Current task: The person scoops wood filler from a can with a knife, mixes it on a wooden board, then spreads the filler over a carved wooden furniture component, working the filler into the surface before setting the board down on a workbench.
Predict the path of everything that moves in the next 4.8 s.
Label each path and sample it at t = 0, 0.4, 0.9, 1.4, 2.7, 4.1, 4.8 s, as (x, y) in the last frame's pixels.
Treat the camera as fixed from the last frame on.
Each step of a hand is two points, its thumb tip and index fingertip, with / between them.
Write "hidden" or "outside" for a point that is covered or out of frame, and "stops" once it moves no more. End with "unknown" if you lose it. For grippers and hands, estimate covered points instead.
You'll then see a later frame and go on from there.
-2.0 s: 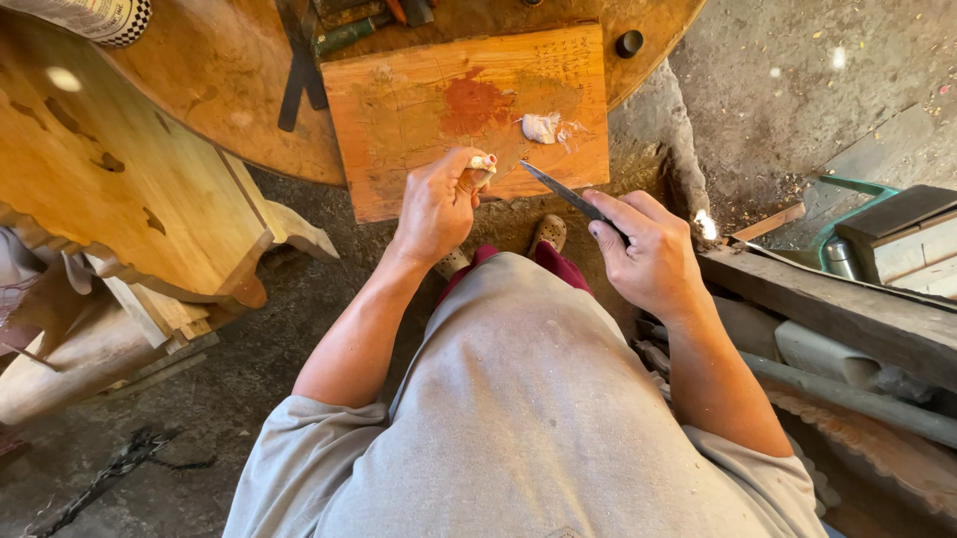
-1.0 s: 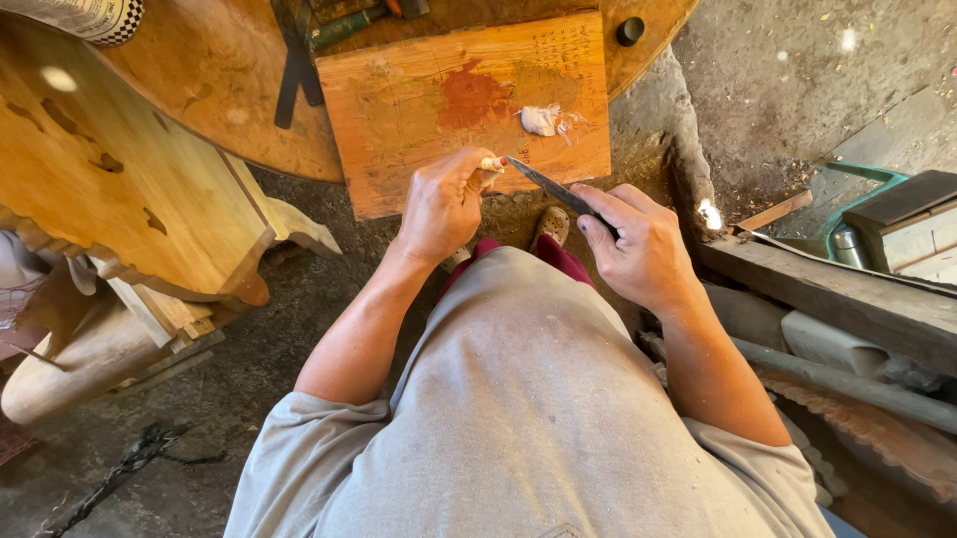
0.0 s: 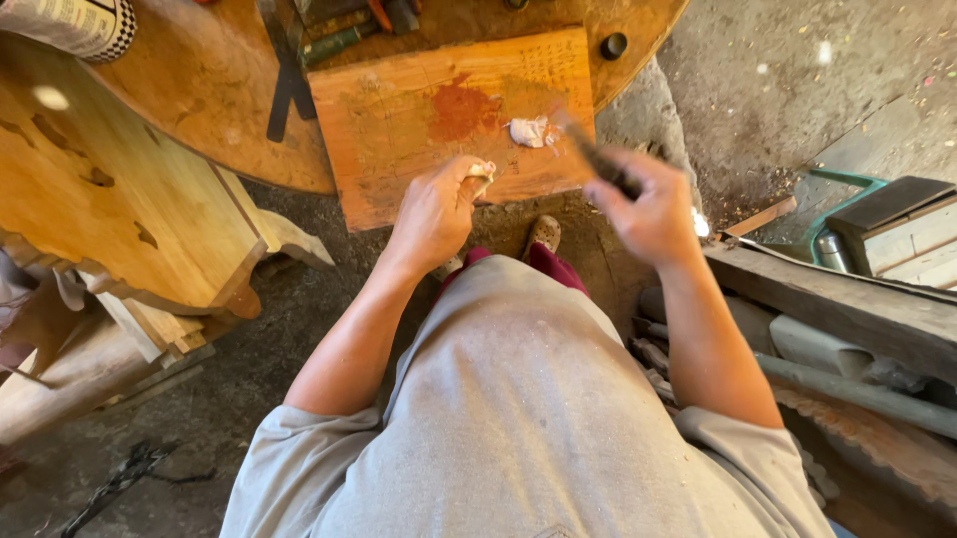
black-handled knife: (597, 155) (625, 24) (551, 124) (515, 142) (502, 153) (623, 154) (533, 206)
small tube of red hardener: (480, 175) (468, 177) (493, 189) (489, 198) (473, 189) hidden hidden
small black tube cap: (613, 46) (608, 45) (515, 171) (499, 191) (447, 203) hidden hidden
left hand: (480, 177)/(486, 167) (473, 186)/(476, 159) (504, 214)/(491, 163) (497, 214)/(487, 166) (492, 211)/(478, 164) (269, 11)/outside (450, 253)/(455, 229)
right hand: (592, 184)/(599, 152) (604, 44)/(623, 15) (527, 179)/(523, 156) (510, 187)/(520, 168) (483, 191)/(479, 135) (576, 158)/(588, 132) (600, 172)/(584, 154)

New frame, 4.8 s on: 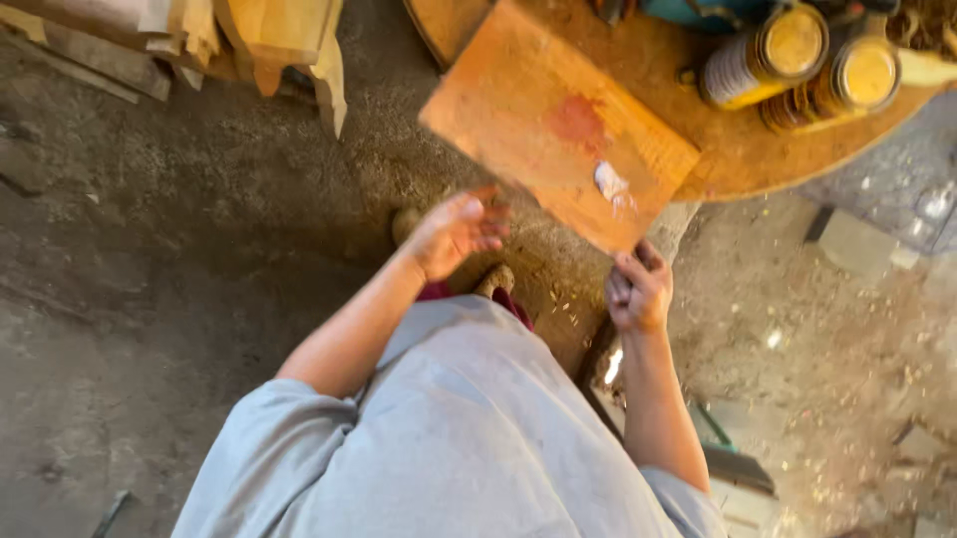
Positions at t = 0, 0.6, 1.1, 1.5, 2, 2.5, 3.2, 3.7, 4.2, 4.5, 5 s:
wooden mixing board: (558, 127) (363, 162) outside outside outside outside outside outside outside outside outside
black-handled knife: (569, 228) (504, 211) (147, 209) outside outside outside outside outside outside outside outside
left hand: (474, 207)/(490, 196) (402, 235)/(403, 206) (53, 325)/(25, 295) outside outside outside outside outside outside outside outside
right hand: (621, 255)/(622, 234) (468, 250)/(467, 219) (166, 230)/(152, 213) (9, 258)/outside outside outside outside outside outside outside outside

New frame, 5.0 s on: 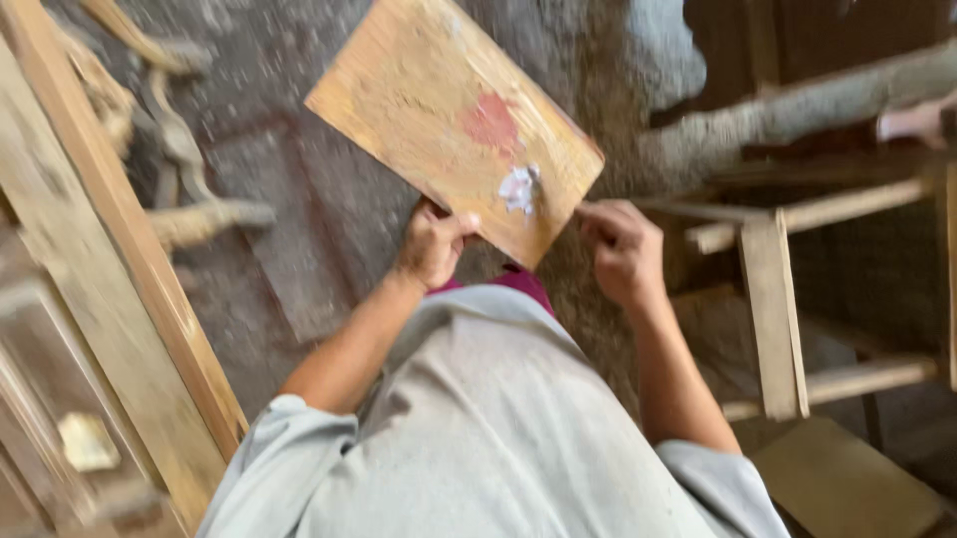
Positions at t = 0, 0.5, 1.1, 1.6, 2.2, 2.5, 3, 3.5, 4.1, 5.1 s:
wooden mixing board: (455, 120) outside outside outside outside outside outside hidden hidden hidden
black-handled knife: (576, 214) outside outside outside outside outside outside outside hidden hidden
left hand: (477, 210)/(479, 174) outside outside outside outside outside outside outside unknown
right hand: (587, 234)/(571, 214) outside outside outside outside outside outside unknown

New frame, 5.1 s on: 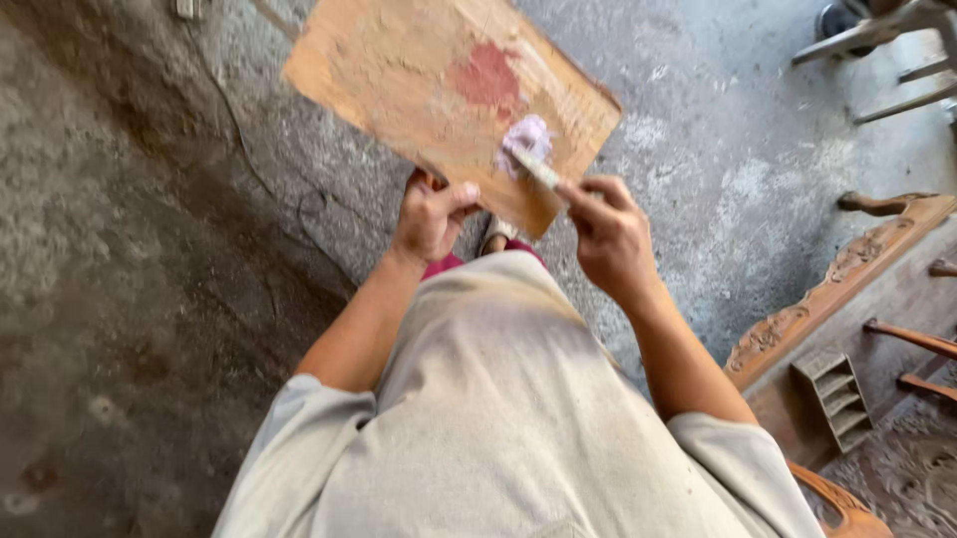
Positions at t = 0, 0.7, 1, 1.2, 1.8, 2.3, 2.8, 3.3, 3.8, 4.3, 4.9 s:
wooden mixing board: (453, 85) (448, 114) (443, 109) (437, 112) (438, 107) (429, 115) (419, 126) (423, 122) (432, 124) (388, 96) outside
black-handled knife: (555, 182) (548, 205) (556, 220) (555, 213) (548, 200) (545, 196) (573, 185) (539, 204) (560, 172) (523, 145) (419, 76)
left hand: (469, 188)/(470, 150) (467, 207)/(470, 171) (465, 210)/(468, 171) (463, 204)/(463, 166) (464, 203)/(463, 168) (459, 213)/(458, 170) (453, 219)/(449, 179) (457, 218)/(453, 178) (471, 211)/(465, 175) (437, 181)/(429, 145) (332, 74)/(342, 40)
right hand: (589, 202)/(577, 179) (584, 223)/(571, 202) (598, 220)/(578, 199) (587, 224)/(571, 204) (583, 216)/(566, 197) (569, 226)/(553, 199) (580, 219)/(564, 197) (567, 218)/(549, 199) (580, 201)/(562, 180) (555, 163)/(534, 150) (440, 96)/(420, 73)

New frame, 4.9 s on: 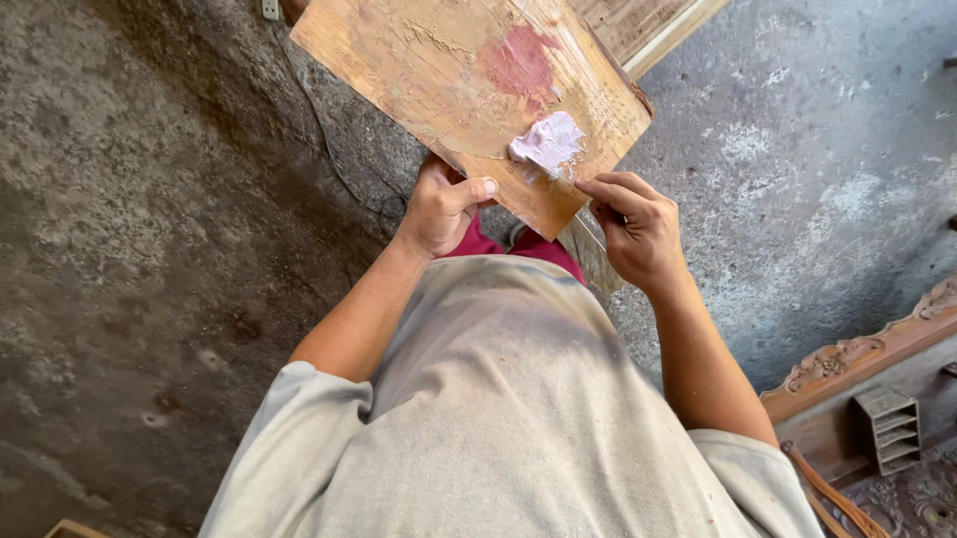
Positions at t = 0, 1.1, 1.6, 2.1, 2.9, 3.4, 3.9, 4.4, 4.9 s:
wooden mixing board: (473, 72) (304, 59) (330, 56) (340, 53) (346, 58) (350, 61) (350, 56) (354, 51) (357, 49)
black-handled knife: (577, 182) (594, 198) (617, 169) (623, 167) (615, 176) (612, 169) (610, 172) (625, 173) (620, 177)
left hand: (490, 184)/(497, 139) (329, 160)/(312, 107) (344, 158)/(328, 103) (351, 152)/(334, 95) (354, 156)/(341, 103) (355, 159)/(343, 107) (354, 154)/(342, 101) (356, 151)/(342, 95) (357, 147)/(346, 95)
right hand: (596, 204)/(581, 183) (613, 215)/(606, 198) (632, 189)/(628, 171) (635, 191)/(634, 175) (623, 204)/(626, 181) (621, 196)/(620, 173) (622, 194)/(617, 175) (637, 200)/(637, 179) (627, 202)/(628, 181)

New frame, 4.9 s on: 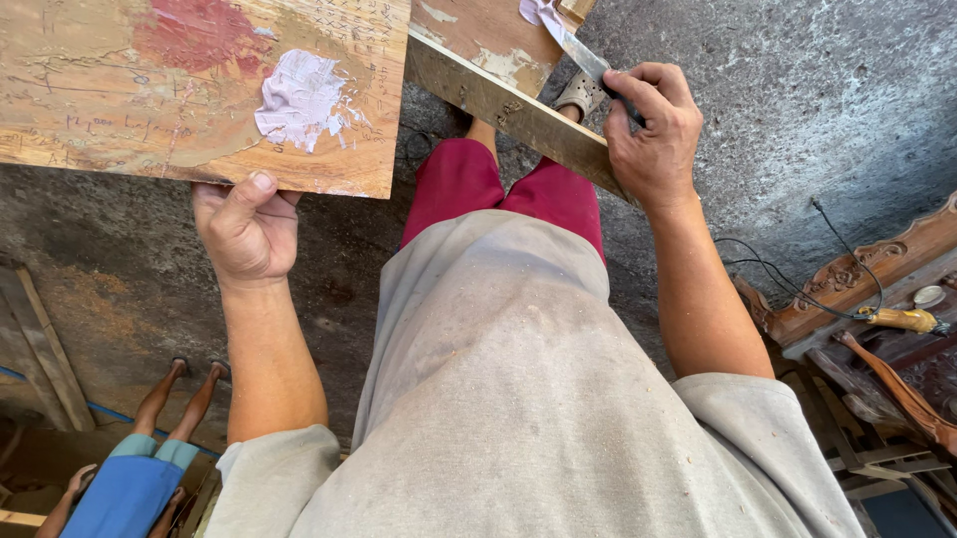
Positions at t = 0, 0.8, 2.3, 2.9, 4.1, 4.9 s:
wooden mixing board: (205, 64) (209, 62) (219, 53) (228, 47) (194, 131) (192, 142)
black-handled knife: (597, 70) (605, 63) (592, 57) (599, 52) (567, 33) outside
left hand: (264, 179)/(231, 119) (267, 177)/(233, 117) (275, 171)/(247, 112) (282, 167)/(253, 107) (271, 219)/(244, 174) (265, 222)/(235, 173)
right hand: (615, 100)/(608, 74) (636, 90)/(620, 69) (611, 84)/(603, 56) (622, 80)/(610, 56) (596, 65)/(582, 36) outside

